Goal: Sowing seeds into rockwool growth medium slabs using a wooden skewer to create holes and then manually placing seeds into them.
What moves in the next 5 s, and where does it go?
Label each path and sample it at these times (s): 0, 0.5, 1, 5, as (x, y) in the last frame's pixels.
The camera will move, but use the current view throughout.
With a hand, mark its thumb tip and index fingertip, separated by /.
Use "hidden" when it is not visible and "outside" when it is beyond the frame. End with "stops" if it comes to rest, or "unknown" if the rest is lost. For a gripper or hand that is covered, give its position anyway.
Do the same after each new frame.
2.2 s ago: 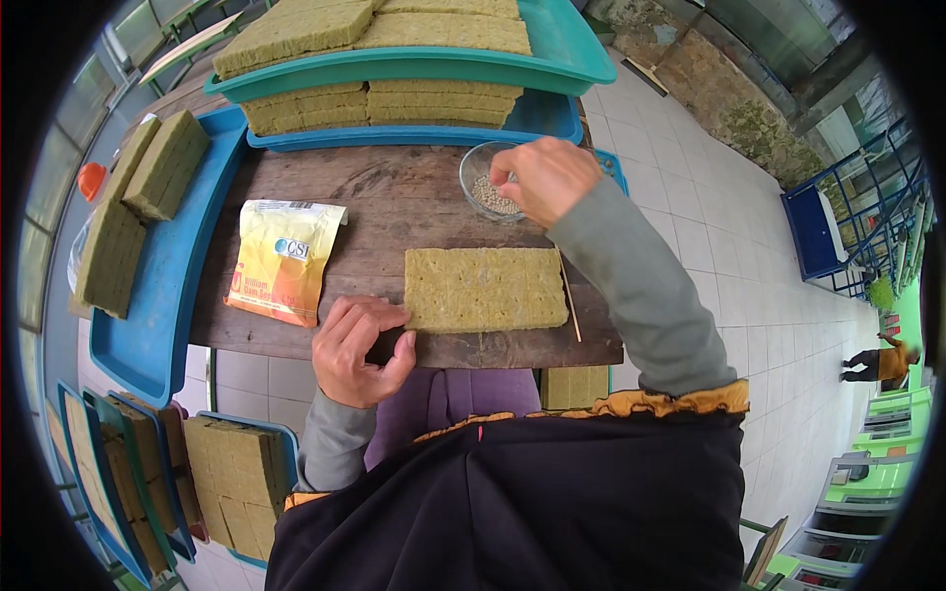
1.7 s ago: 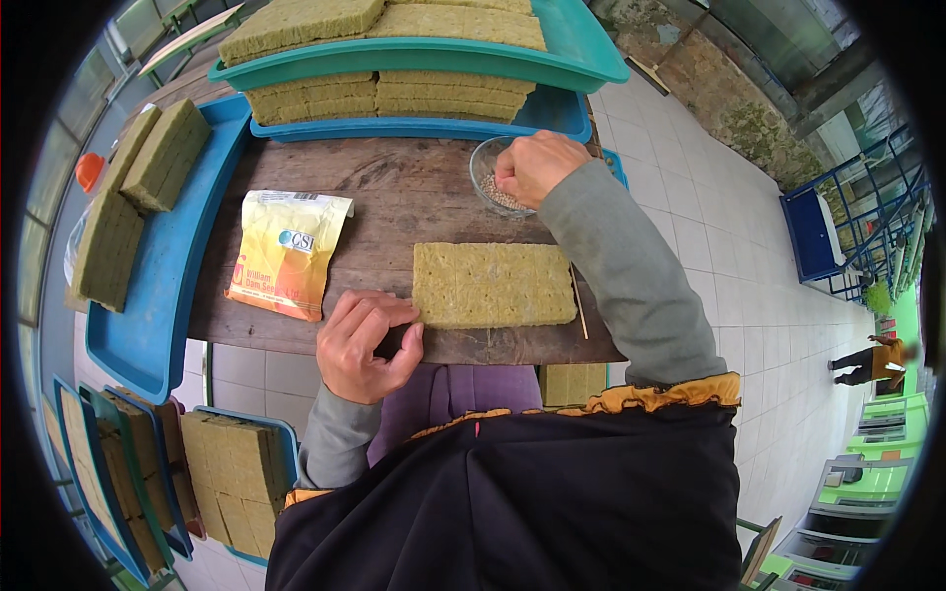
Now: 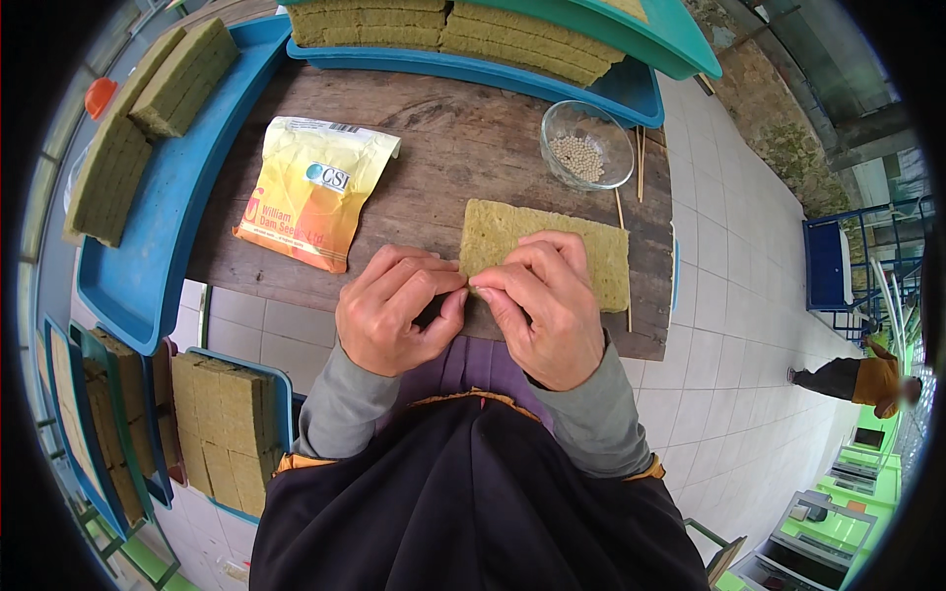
small pale seeds: (470, 284) (480, 283) (472, 284) (525, 283)
right hand: (487, 291)/(486, 279) (492, 287)/(490, 277) (487, 288)/(484, 277) (538, 285)/(544, 250)

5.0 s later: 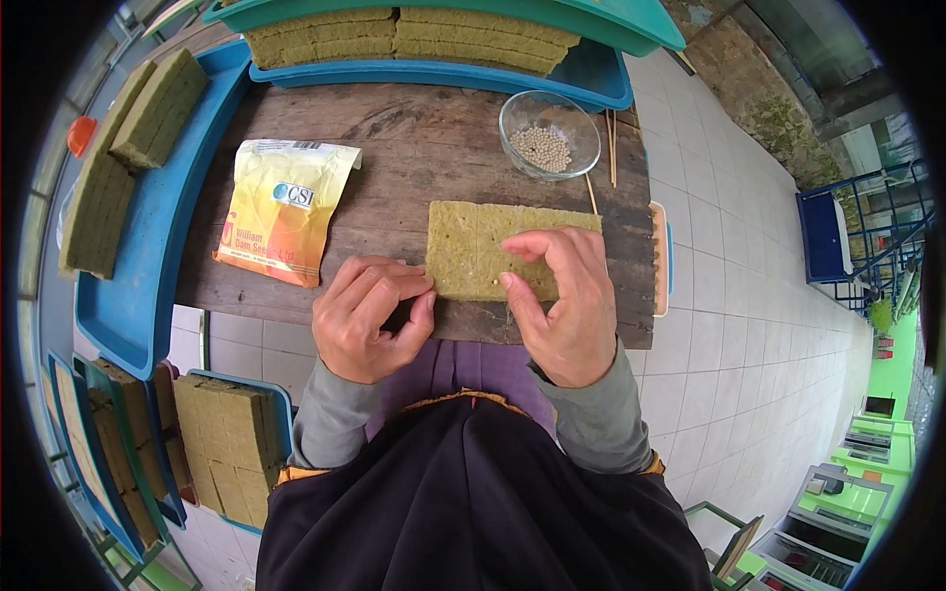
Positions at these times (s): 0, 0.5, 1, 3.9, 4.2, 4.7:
small pale seeds: (497, 281) (495, 279) (494, 277) (508, 266) (518, 260) (538, 265)
right hand: (511, 282)/(512, 246) (509, 281)/(510, 245) (507, 282)/(507, 243) (523, 272)/(520, 262) (530, 269)/(525, 259) (549, 277)/(548, 267)

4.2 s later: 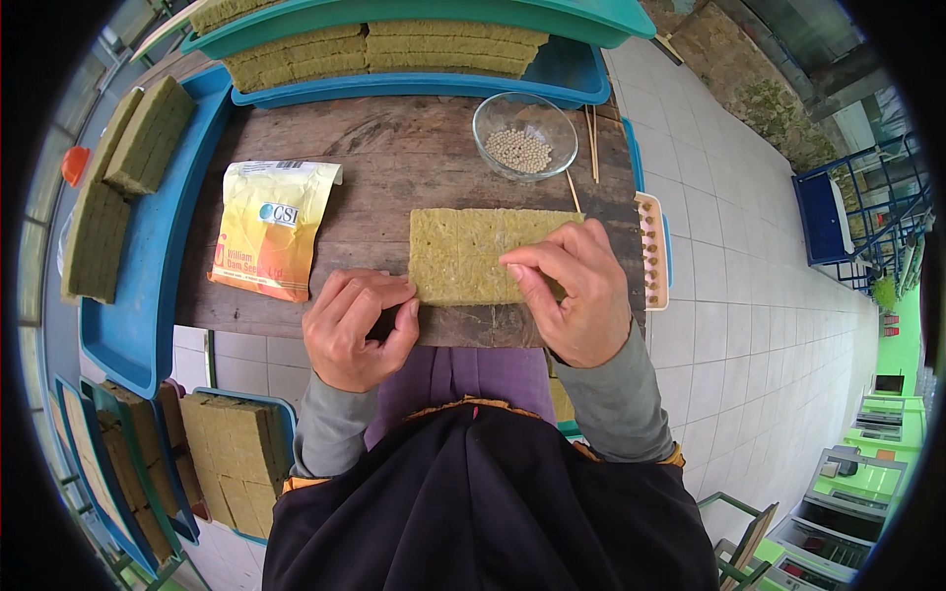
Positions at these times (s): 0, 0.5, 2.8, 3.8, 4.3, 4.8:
small pale seeds: (503, 263) (523, 267) hidden hidden hidden hidden
right hand: (515, 271)/(509, 261) (536, 278)/(533, 268) (540, 142)/(543, 145) (537, 133)/(544, 136) (547, 270)/(549, 265) (545, 267)/(544, 235)

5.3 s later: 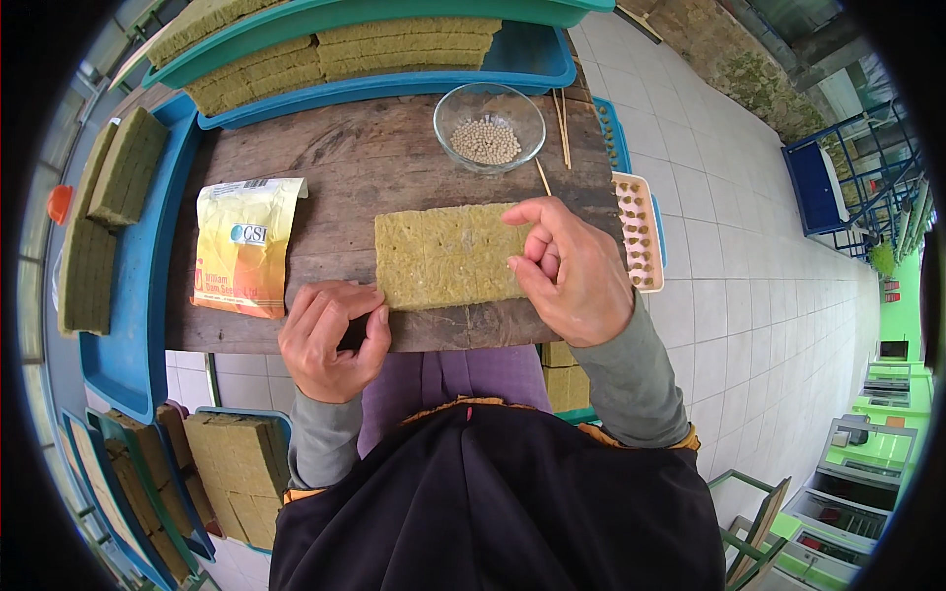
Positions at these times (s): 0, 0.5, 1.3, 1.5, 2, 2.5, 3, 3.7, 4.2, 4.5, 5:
small pale seed: hidden hidden hidden hidden hidden (543, 259) (542, 267) (555, 276) (545, 274) hidden hidden
right hand: (520, 264)/(516, 219) (535, 247)/(529, 209) (481, 130)/(493, 128) (479, 129)/(492, 128) (491, 128)/(492, 128) (553, 263)/(557, 254) (557, 271)/(561, 265) (560, 275)/(553, 239) (549, 276)/(546, 229) (552, 276)/(548, 229) (552, 273)/(541, 232)

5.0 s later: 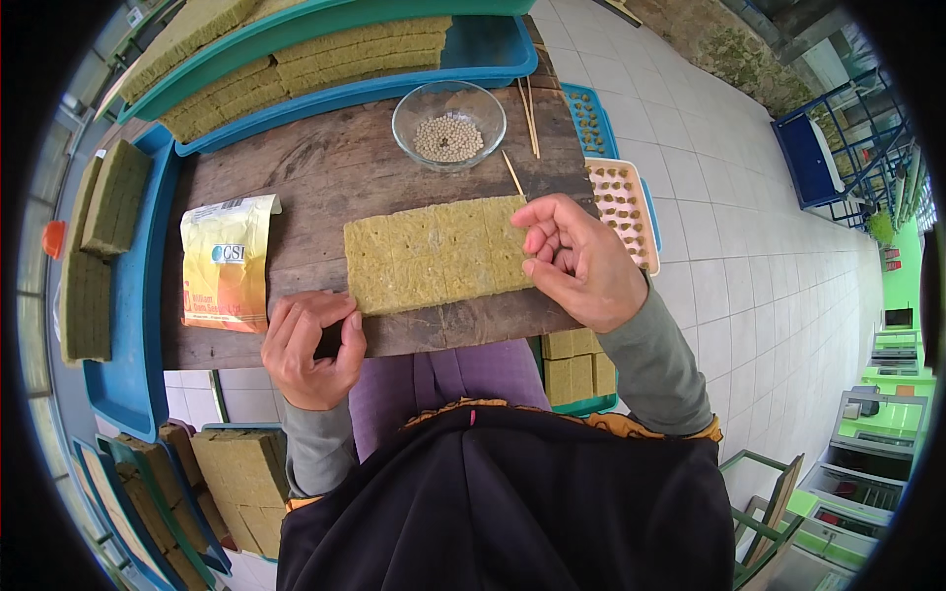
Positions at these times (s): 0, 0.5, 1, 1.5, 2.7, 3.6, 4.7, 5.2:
right hand: (530, 267)/(514, 226) (497, 144)/(496, 135) (475, 127)/(469, 121) (476, 127)/(466, 122) (523, 254)/(521, 246) (522, 256)/(506, 213) (517, 253)/(510, 210) (530, 235)/(531, 199)

